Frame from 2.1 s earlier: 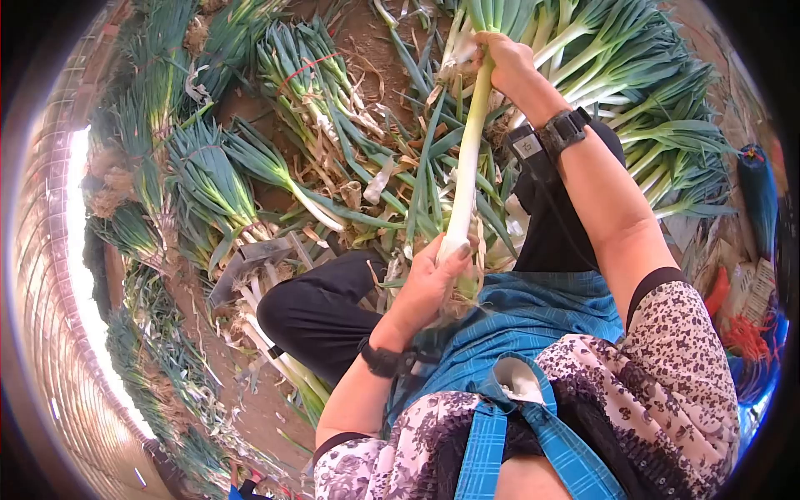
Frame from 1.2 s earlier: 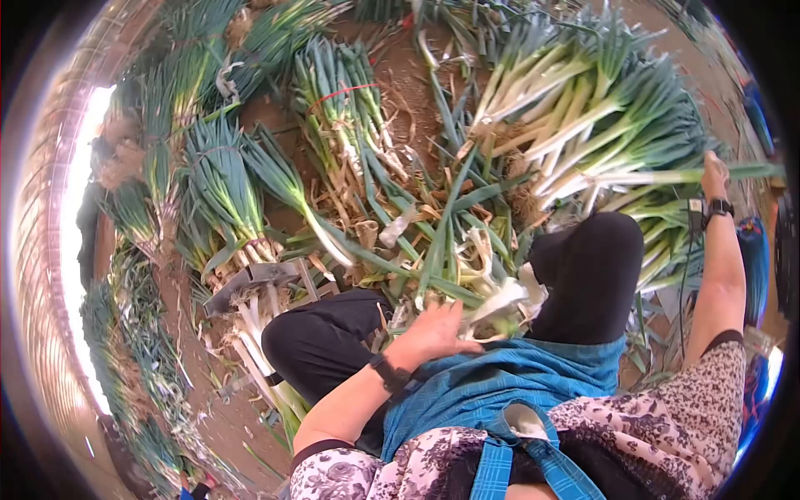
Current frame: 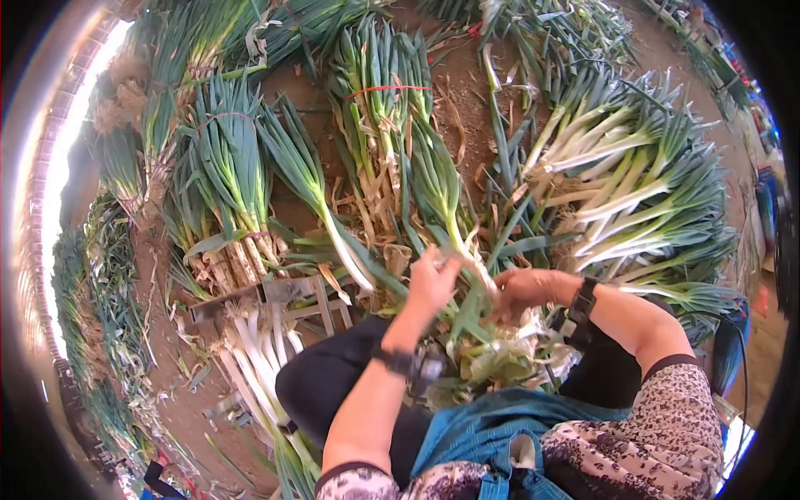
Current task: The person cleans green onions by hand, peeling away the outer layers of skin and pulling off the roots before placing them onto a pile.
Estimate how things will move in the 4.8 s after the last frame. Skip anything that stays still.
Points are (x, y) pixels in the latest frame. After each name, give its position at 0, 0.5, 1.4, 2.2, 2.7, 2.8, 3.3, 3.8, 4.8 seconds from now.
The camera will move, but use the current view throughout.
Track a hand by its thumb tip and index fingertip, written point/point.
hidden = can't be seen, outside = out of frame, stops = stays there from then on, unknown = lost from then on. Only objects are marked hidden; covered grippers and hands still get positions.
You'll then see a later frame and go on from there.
slender green onion: (450, 219) (485, 298) (556, 288) (593, 292) (620, 298) (619, 299) (602, 300) (500, 354) hidden
left hand: (457, 255)/(449, 251) (473, 272)/(480, 273) (545, 292)/(551, 288) (555, 351)/(557, 361) (504, 414)/(509, 422) (499, 416)/(497, 421) (533, 425)/(540, 427) (486, 439)/(455, 417) (226, 421)/(226, 409)
right hand: (497, 311)/(489, 304) (493, 357)/(493, 355) (555, 273)/(542, 276) (617, 220)/(596, 242) (651, 210)/(625, 222) (650, 209)/(624, 222) (629, 188)/(616, 206) (527, 225)/(488, 241) (465, 238)/(468, 249)

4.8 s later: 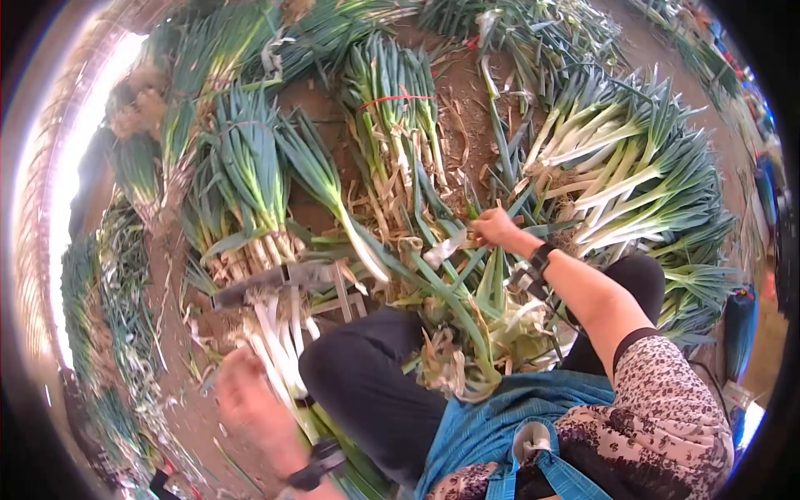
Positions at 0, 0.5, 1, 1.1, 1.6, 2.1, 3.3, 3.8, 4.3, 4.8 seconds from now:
green onion with bent leaf tips: (428, 131) (422, 122) (417, 157) (427, 204) (475, 261) (480, 260) (589, 215) (581, 226) (566, 227) (570, 221)
left hand: (246, 371)/(248, 361) (433, 252)/(441, 254) (451, 256)/(448, 253) (455, 248)/(437, 244) (460, 237)/(469, 237) (467, 238)/(474, 243) (548, 313)/(551, 311) (562, 296)/(549, 281) (696, 343)/(697, 299) (688, 357)/(701, 321)
right hand: (472, 222)/(475, 232) (444, 192)/(446, 187) (462, 264)/(461, 267) (491, 331)/(488, 333) (524, 364)/(518, 357) (510, 351)/(512, 347) (563, 183)/(563, 187) (574, 172)/(566, 172) (573, 178)/(565, 176) (575, 179)/(567, 175)

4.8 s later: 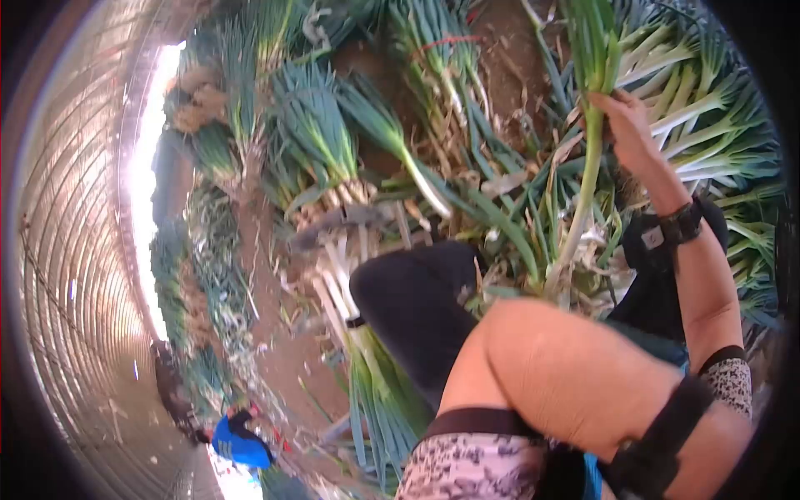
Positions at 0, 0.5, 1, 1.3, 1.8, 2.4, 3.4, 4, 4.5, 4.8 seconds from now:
green onion with bent leaf tips: (594, 140) (583, 130) (542, 144) (545, 148) (540, 149) (542, 141) (554, 143) (592, 146) (605, 139) (612, 140)
left hand: (690, 311)/(711, 257) (651, 234)/(656, 211) (575, 212)/(569, 210) (591, 212)/(581, 197) (681, 284)/(694, 251) (529, 208)/(521, 188) (569, 212)/(567, 211) (560, 234)/(561, 238) (547, 252)/(539, 244) (593, 247)/(603, 263)
right hand: (591, 93)/(586, 91) (598, 89)/(597, 87) (575, 118)/(590, 103) (576, 119)/(593, 107) (574, 122)/(590, 115) (582, 108)/(589, 111) (575, 112)/(589, 105) (625, 76)/(619, 76) (647, 71)/(640, 76) (648, 78)/(637, 81)

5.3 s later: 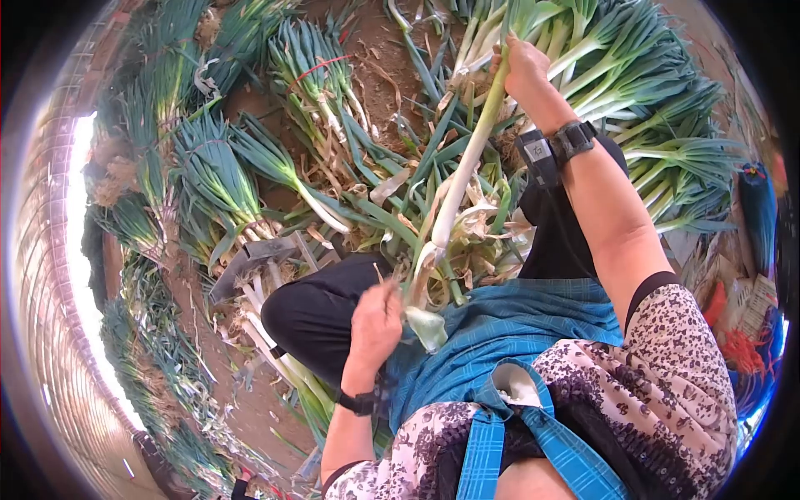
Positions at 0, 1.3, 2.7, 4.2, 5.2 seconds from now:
green onion with bent leaf tips: (491, 106) (590, 60) stops
large green onion with long leaves: (318, 100) (315, 102) (374, 162) (428, 148) (412, 139)
left hand: (398, 294)/(395, 284) (384, 235)/(370, 202) (357, 166)/(376, 162) (418, 160)/(432, 147) (417, 177)/(409, 178)
right hand: (506, 34)/(504, 43) (336, 149)/(345, 141) (376, 177)/(384, 187) (408, 107)/(408, 119) (408, 136)/(400, 126)

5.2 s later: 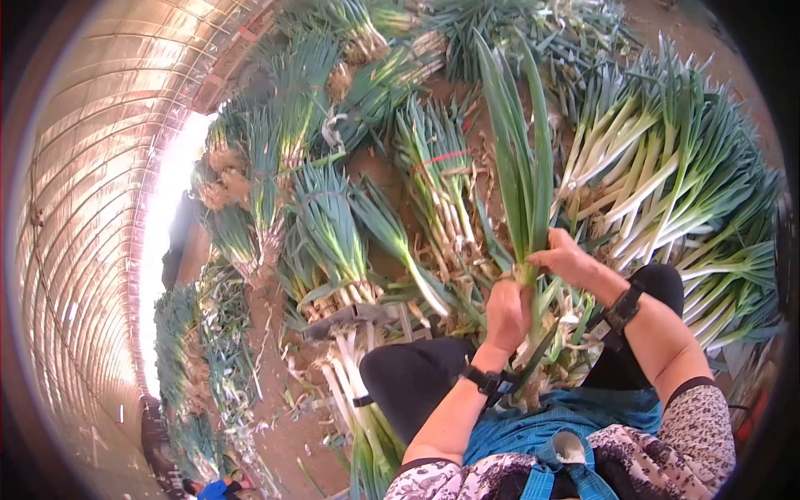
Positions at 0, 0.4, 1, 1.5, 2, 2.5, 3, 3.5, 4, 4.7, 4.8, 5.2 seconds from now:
large green onion with long leaves: (528, 256) (561, 221) (549, 240) (530, 247) (539, 241) (554, 235) (554, 232) (548, 239) (548, 238) (563, 238) stops
left hand: (528, 292)/(522, 293) (551, 331)/(549, 326) (541, 272)/(539, 273) (527, 262)/(526, 249) (548, 296)/(547, 293) (553, 298)/(549, 298) (542, 289)/(543, 292) (536, 288)/(552, 298) (537, 354)/(528, 354) (540, 283)/(539, 289) (537, 278)/(538, 284) (550, 313)/(543, 317)
right hand: (528, 259)/(523, 248) (560, 208)/(557, 202) (548, 218)/(541, 208) (533, 244)/(525, 238) (533, 224)/(529, 222) (553, 215)/(547, 216) (559, 206)/(549, 217) (549, 217)/(535, 228) (550, 189)/(534, 213) (572, 186)/(556, 204) (569, 188)/(554, 206) (575, 182)/(560, 199)

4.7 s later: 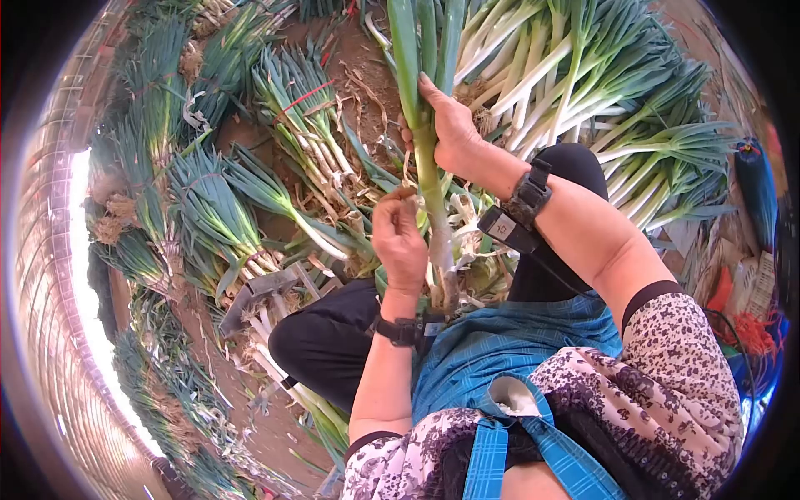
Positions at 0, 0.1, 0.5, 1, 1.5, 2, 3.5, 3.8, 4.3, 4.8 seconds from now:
large green onion with long leaves: (424, 137) (421, 142) (427, 144) (427, 143) (395, 136) (427, 121) (478, 126) (506, 102) (512, 105) (610, 73)
left hand: (409, 199)/(410, 205) (404, 193)/(408, 200) (437, 229)/(432, 236) (445, 242)/(418, 208) (423, 227)/(410, 221) (434, 285)/(435, 277) (426, 265)/(421, 271) (430, 341)/(420, 342) (450, 261)/(489, 259) (397, 278)/(406, 290)
right hand: (423, 76)/(407, 102) (420, 79)/(406, 106) (425, 71)/(413, 96) (423, 76)/(423, 93) (393, 149)/(393, 122) (417, 123)/(425, 110) (489, 72)/(481, 77) (520, 46)/(511, 53) (509, 42)/(493, 65) (619, 46)/(621, 36)

